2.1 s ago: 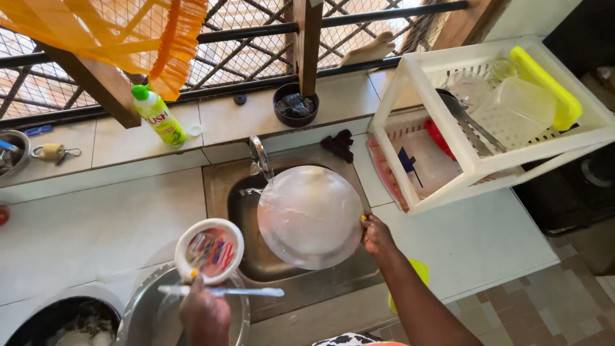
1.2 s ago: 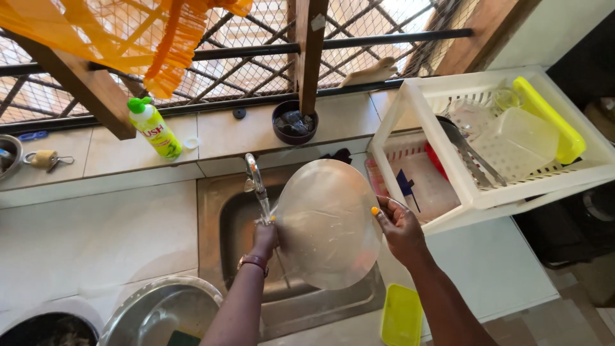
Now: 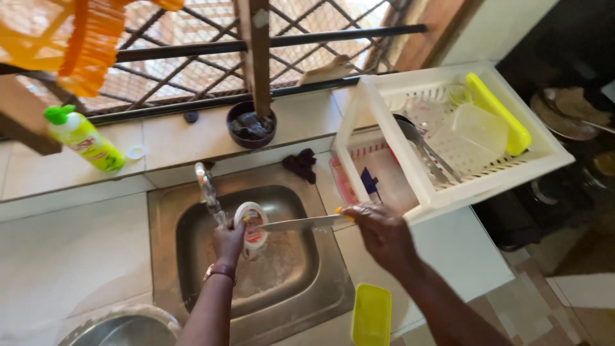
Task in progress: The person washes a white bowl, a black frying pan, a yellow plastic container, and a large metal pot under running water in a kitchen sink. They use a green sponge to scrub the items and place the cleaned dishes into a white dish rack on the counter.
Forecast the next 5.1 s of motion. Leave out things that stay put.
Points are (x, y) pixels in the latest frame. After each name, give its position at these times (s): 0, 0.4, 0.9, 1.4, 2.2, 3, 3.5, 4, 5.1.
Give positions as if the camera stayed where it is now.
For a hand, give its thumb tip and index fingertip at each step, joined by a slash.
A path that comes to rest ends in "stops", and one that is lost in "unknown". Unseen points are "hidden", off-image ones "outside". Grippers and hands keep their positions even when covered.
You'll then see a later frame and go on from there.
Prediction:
large round metal lid: (303, 223) (471, 49) (451, 59) (456, 54) stops
shallow white plastic bowl with red label: (251, 225) (255, 223) (249, 214) (243, 220) (247, 229) (242, 239) (249, 218) (204, 258) (248, 230)
table knife: hidden hidden (253, 254) (258, 260) (317, 279) (276, 226) (283, 247) (239, 240) (293, 266)
left hand: (244, 221)/(241, 223) (246, 221)/(247, 225) (239, 230)/(234, 218) (236, 230)/(241, 232) (234, 235)/(235, 229) (228, 240)/(230, 235) (240, 219)/(237, 217) (195, 261)/(195, 254) (231, 228)/(229, 221)
right hand: (356, 217)/(343, 213) (569, 6)/(545, 12) (470, 16)/(456, 11) (302, 169)/(301, 164) (298, 253)/(307, 271) (266, 240)/(267, 234) (277, 245)/(274, 241) (232, 237)/(233, 243) (278, 240)/(280, 243)

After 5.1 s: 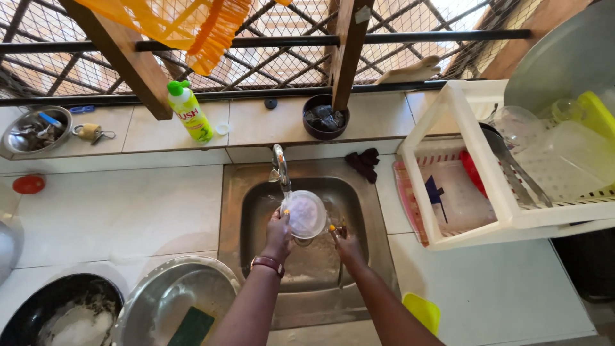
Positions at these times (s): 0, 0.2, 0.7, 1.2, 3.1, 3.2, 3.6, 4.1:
shallow white plastic bowl with red label: (304, 214) (308, 205) (303, 208) (322, 221) hidden hidden hidden hidden
black frying pan: (65, 315) (65, 315) (65, 315) (65, 315) (65, 315) (65, 315) (78, 328) (46, 306)
left hand: (289, 210)/(288, 203) (295, 198)/(294, 195) (290, 206)/(286, 200) (285, 265)/(285, 258) outside outside outside outside

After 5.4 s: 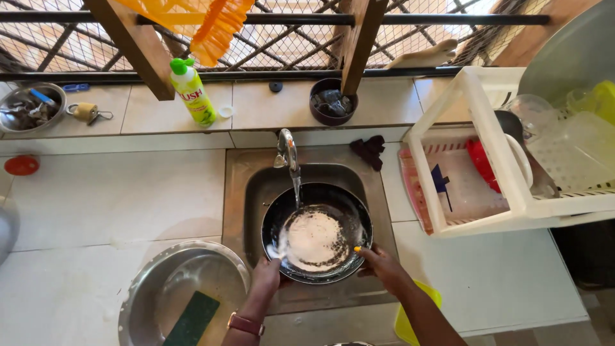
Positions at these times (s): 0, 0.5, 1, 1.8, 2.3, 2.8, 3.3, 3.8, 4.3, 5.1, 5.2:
black frying pan: (316, 233) (310, 218) (334, 216) (302, 219) (303, 223) (310, 184) (318, 185) (310, 200) (327, 220) (319, 224) (320, 227)
left hand: (280, 259)/(283, 258) (277, 247)/(276, 245) (326, 219)/(317, 226) (287, 219)/(285, 215) (276, 215)/(274, 211) (288, 181)/(289, 176) (297, 181)/(297, 176) (292, 201)/(289, 193) (328, 258)/(340, 251) (289, 252)/(289, 252) (288, 254)/(288, 251)
right hand: (358, 249)/(355, 248) (346, 245)/(346, 234) (351, 216)/(364, 204) (372, 264)/(379, 240) (419, 284)/(420, 264) (420, 306)/(419, 283) (417, 309)/(414, 289) (393, 291)/(391, 278) (351, 230)/(340, 237) (354, 249)/(354, 250) (356, 248)/(347, 247)

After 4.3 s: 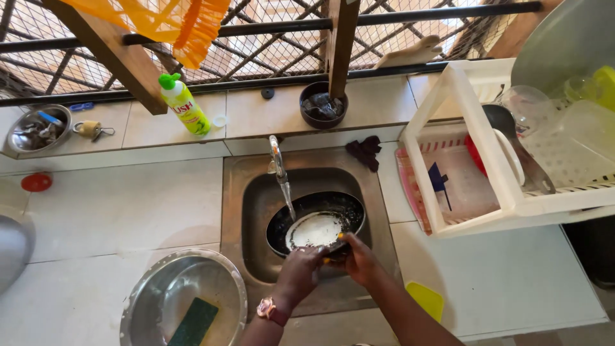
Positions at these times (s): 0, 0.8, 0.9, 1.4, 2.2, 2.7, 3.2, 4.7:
black frying pan: (316, 225) (313, 229) (313, 232) (299, 228) (316, 229) (298, 224) (306, 198) (302, 220)
left hand: (318, 263)/(330, 256) (286, 257)/(286, 257) (284, 259)/(284, 256) (269, 253)/(261, 246) (321, 270)/(322, 260) (283, 215)/(285, 216) (291, 189)/(288, 184) (280, 271)/(291, 262)
right hand: (344, 234)/(333, 241) (349, 253)/(349, 254) (350, 252)/(342, 251) (338, 253)/(333, 242) (350, 228)/(353, 233) (381, 249)/(377, 242) (401, 289)/(397, 284) (347, 241)/(339, 238)

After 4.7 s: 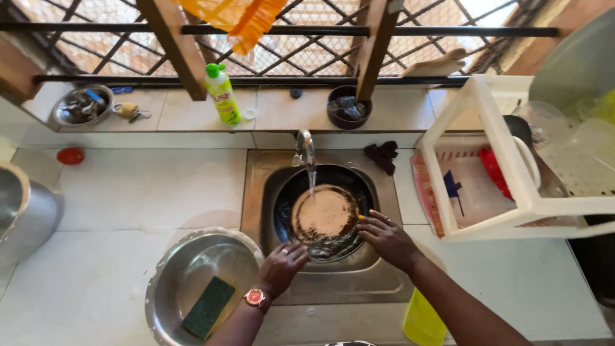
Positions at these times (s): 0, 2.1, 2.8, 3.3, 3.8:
black frying pan: (323, 212) (354, 266) (443, 293) (600, 263) (539, 223)
right hand: (365, 235)/(357, 232) (397, 320)/(396, 291) (485, 335)/(478, 307) (611, 318)/(614, 295) (547, 213)/(558, 202)

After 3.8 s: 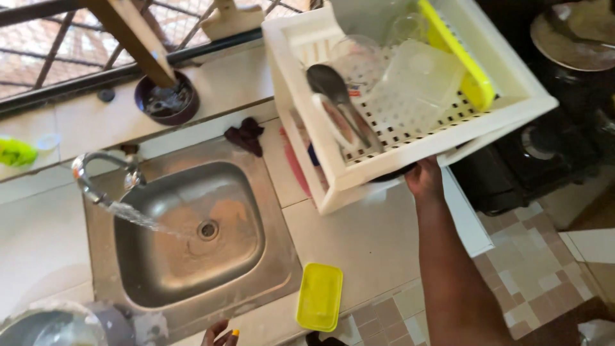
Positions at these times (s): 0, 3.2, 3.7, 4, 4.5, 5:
black frying pan: (392, 174) (356, 124) stops
small yellow plastic container lid: (320, 297) (171, 210) (204, 219) (170, 221) (155, 213) (219, 230)
large metal pot: (62, 329) (62, 329) (62, 329) (62, 329) (71, 317) (41, 291)
green sponge: outside outside outside outside outside (17, 307)
right hand: (414, 153)/(423, 137) (175, 221)/(170, 206) (213, 217)/(212, 211) (180, 214)/(182, 205) (157, 219)/(140, 217) (219, 244)/(206, 231)

